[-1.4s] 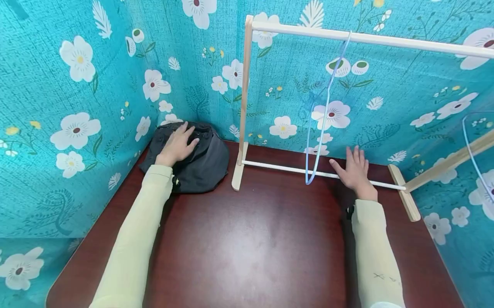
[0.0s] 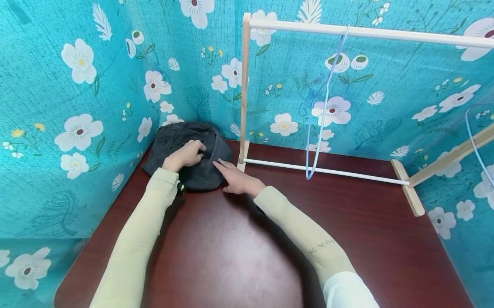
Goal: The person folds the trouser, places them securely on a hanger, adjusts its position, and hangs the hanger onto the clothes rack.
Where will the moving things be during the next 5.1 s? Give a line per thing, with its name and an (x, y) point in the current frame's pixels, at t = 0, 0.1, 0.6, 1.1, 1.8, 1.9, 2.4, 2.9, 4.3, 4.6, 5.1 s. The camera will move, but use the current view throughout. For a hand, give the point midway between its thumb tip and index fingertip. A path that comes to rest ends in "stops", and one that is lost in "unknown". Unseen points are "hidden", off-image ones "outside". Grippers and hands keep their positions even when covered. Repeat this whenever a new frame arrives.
black denim trousers: (193, 160) (193, 160) (189, 155) (196, 165) (203, 178) (203, 180) (202, 182) (202, 186) (215, 204) stops
left hand: (208, 153) (211, 153) (223, 157) (217, 154) (210, 151) (211, 157) (209, 154) (206, 157) (204, 164) (206, 161) (212, 158)
right hand: (221, 176) (223, 175) (221, 158) (228, 160) (211, 198) (209, 200) (229, 177) (241, 161) (274, 199) (280, 210) (269, 185)

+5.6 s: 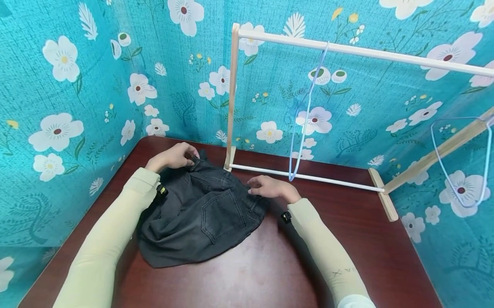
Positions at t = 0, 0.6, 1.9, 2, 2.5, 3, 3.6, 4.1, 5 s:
black denim trousers: (199, 212) (210, 216) (234, 202) (236, 202) (244, 206) (245, 207) (246, 209) (247, 210) (256, 202)
left hand: (199, 163) (232, 159) (198, 165) (199, 168) (205, 168) (197, 173) (203, 166) (194, 159) (188, 165)
right hand: (252, 188) (241, 166) (307, 160) (314, 157) (331, 174) (331, 178) (306, 166) (315, 171) (356, 175)

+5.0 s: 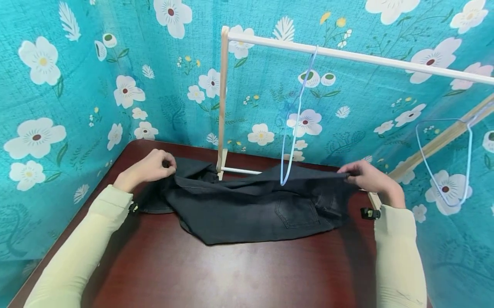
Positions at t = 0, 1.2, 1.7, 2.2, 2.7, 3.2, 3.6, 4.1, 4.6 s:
black denim trousers: (249, 205) (252, 187) (257, 206) (256, 206) (257, 202) (264, 189) (266, 175) (257, 193) (249, 197)
left hand: (178, 169) (167, 125) (175, 188) (198, 173) (176, 159) (163, 150) (158, 129) (144, 155) (132, 195)
right hand: (346, 177) (363, 157) (362, 190) (357, 200) (365, 179) (386, 158) (411, 140) (390, 177) (379, 227)

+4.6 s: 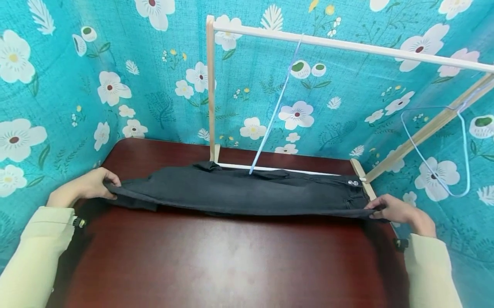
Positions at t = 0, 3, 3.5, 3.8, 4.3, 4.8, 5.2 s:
black denim trousers: (243, 192) hidden (238, 222) stops

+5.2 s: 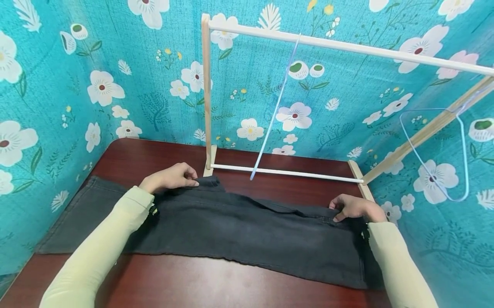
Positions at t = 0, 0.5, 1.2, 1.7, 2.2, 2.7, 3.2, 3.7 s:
black denim trousers: (233, 228) (232, 221) (235, 222) (236, 221) (237, 223) (238, 223) (241, 215) (240, 216)
left hand: (200, 186) (189, 174) (169, 177) (178, 169) (175, 176) (172, 173) (172, 158) (176, 164)
right hand: (338, 219) (352, 213) (341, 233) (354, 213) (356, 220) (367, 202) (380, 181) (364, 184)

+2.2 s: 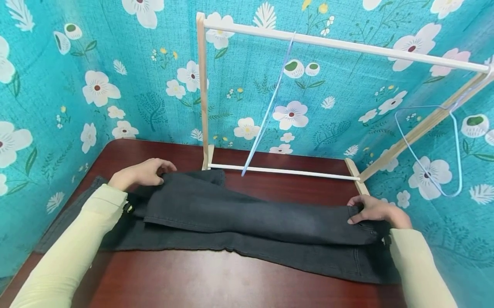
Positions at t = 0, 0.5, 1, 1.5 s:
left hand: (172, 176) (169, 173) (169, 158) (172, 164)
right hand: (353, 217) (364, 199) (376, 179) (360, 181)

